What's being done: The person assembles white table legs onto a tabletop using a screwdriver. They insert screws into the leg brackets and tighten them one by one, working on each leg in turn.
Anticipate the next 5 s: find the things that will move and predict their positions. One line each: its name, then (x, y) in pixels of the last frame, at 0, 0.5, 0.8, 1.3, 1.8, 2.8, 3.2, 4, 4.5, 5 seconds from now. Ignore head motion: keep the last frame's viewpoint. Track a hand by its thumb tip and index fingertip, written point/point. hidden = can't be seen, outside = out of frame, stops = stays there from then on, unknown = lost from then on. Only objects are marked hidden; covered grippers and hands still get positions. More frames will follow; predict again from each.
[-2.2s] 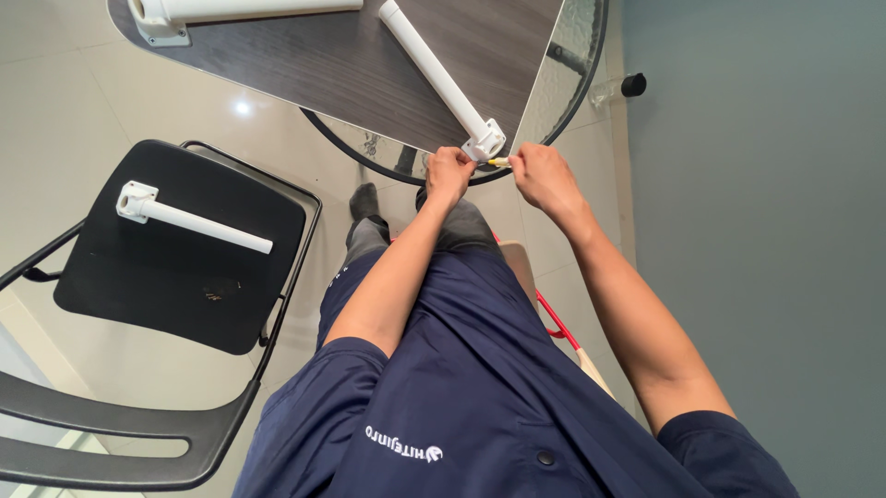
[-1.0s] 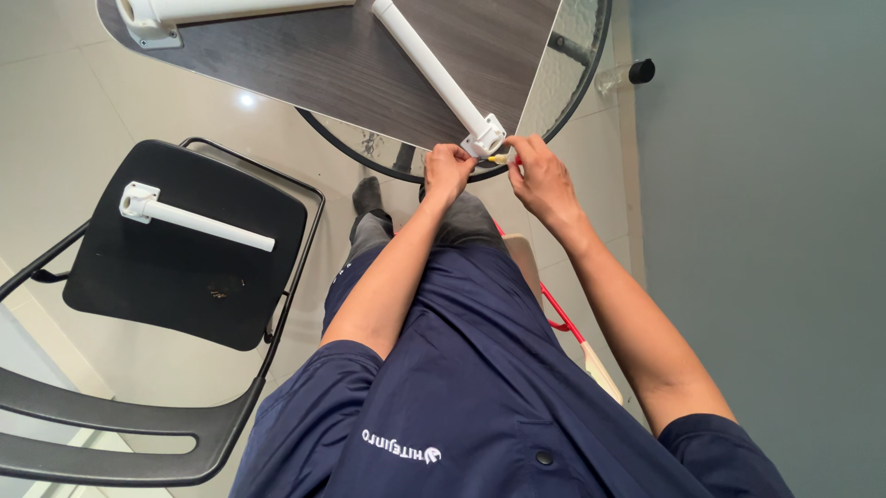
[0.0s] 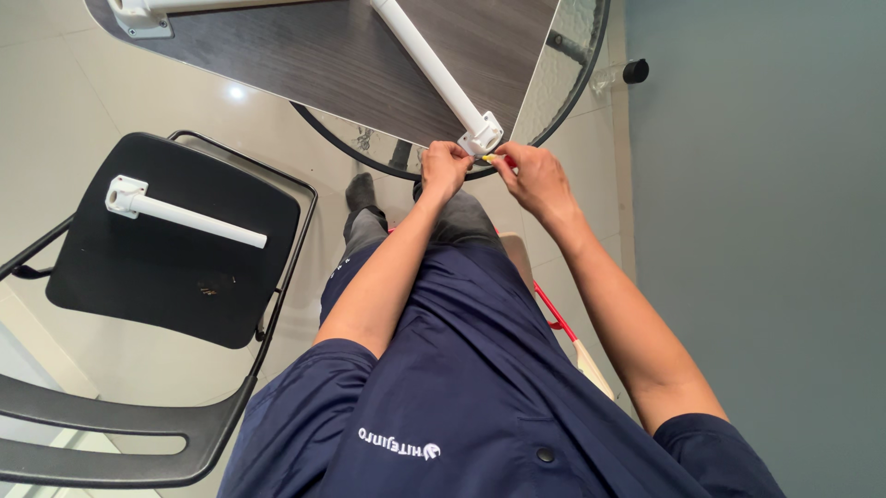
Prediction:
right hand: (493, 161)/(499, 154) (497, 156)/(514, 158) (503, 158)/(516, 153) (508, 156)/(520, 154) (502, 149)/(516, 155) (508, 145)/(517, 163) (504, 161)/(518, 162) (501, 155)/(516, 162) (495, 165)/(507, 163) (494, 163)/(503, 159)

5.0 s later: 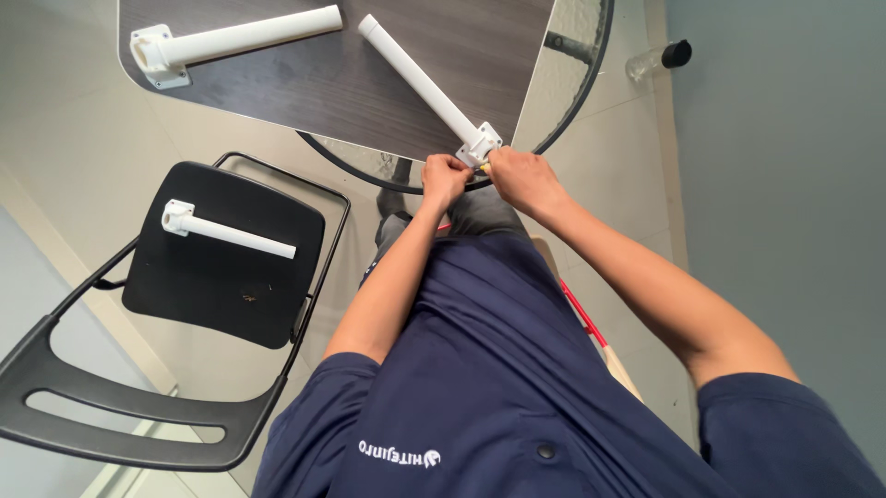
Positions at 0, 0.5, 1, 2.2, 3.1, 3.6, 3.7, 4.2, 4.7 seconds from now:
yellow-handled screwdriver: (486, 167) hidden hidden hidden hidden hidden hidden (494, 150) (315, 208)
left hand: (469, 169)/(465, 170) (466, 172)/(460, 170) (463, 174)/(458, 177) (486, 164)/(481, 163) (493, 160)/(491, 159) (496, 156)/(494, 156) (497, 155)/(495, 156) (455, 186)/(451, 177) (298, 255)/(295, 252)
right hand: (491, 171)/(500, 165) (490, 169)/(484, 165) (480, 179)/(476, 170) (508, 164)/(504, 159) (527, 156)/(524, 153) (523, 158)/(523, 154) (520, 159)/(519, 154) (498, 148)/(503, 140) (319, 221)/(316, 214)

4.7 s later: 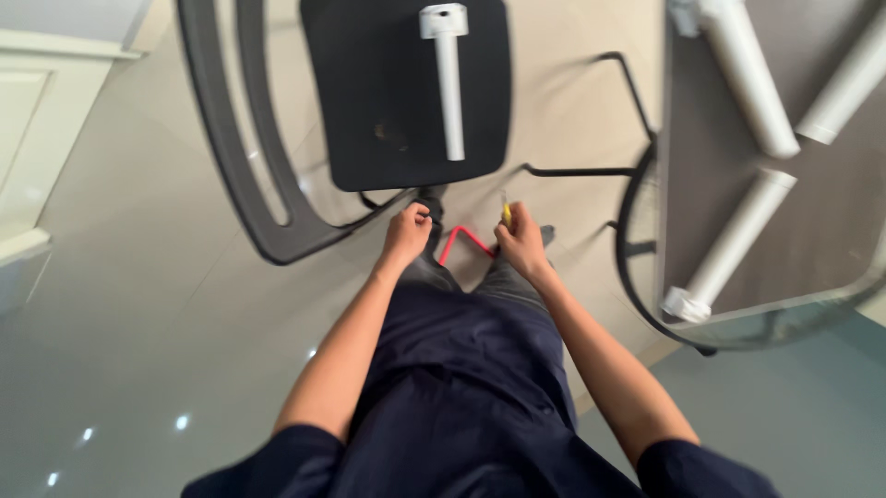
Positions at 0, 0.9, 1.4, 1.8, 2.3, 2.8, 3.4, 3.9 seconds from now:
yellow-handled screwdriver: (507, 213) (424, 112) (513, 228) (671, 336) (749, 398) (723, 378) (726, 344) (734, 322)
small metal screw: hidden hidden (477, 236) (632, 320) (719, 374) (710, 357) (740, 312) (766, 305)
left hand: (429, 217)/(426, 210) (395, 226)/(395, 216) (473, 253)/(477, 237) (630, 325)/(627, 318) (717, 375)/(711, 369) (708, 360)/(708, 353) (749, 309)/(731, 290) (791, 313)/(763, 296)
right hand: (497, 224)/(500, 217) (418, 120)/(421, 120) (491, 230)/(485, 227) (644, 326)/(634, 321) (728, 386)/(717, 377) (710, 367)/(699, 359) (737, 324)/(725, 314) (752, 304)/(739, 300)

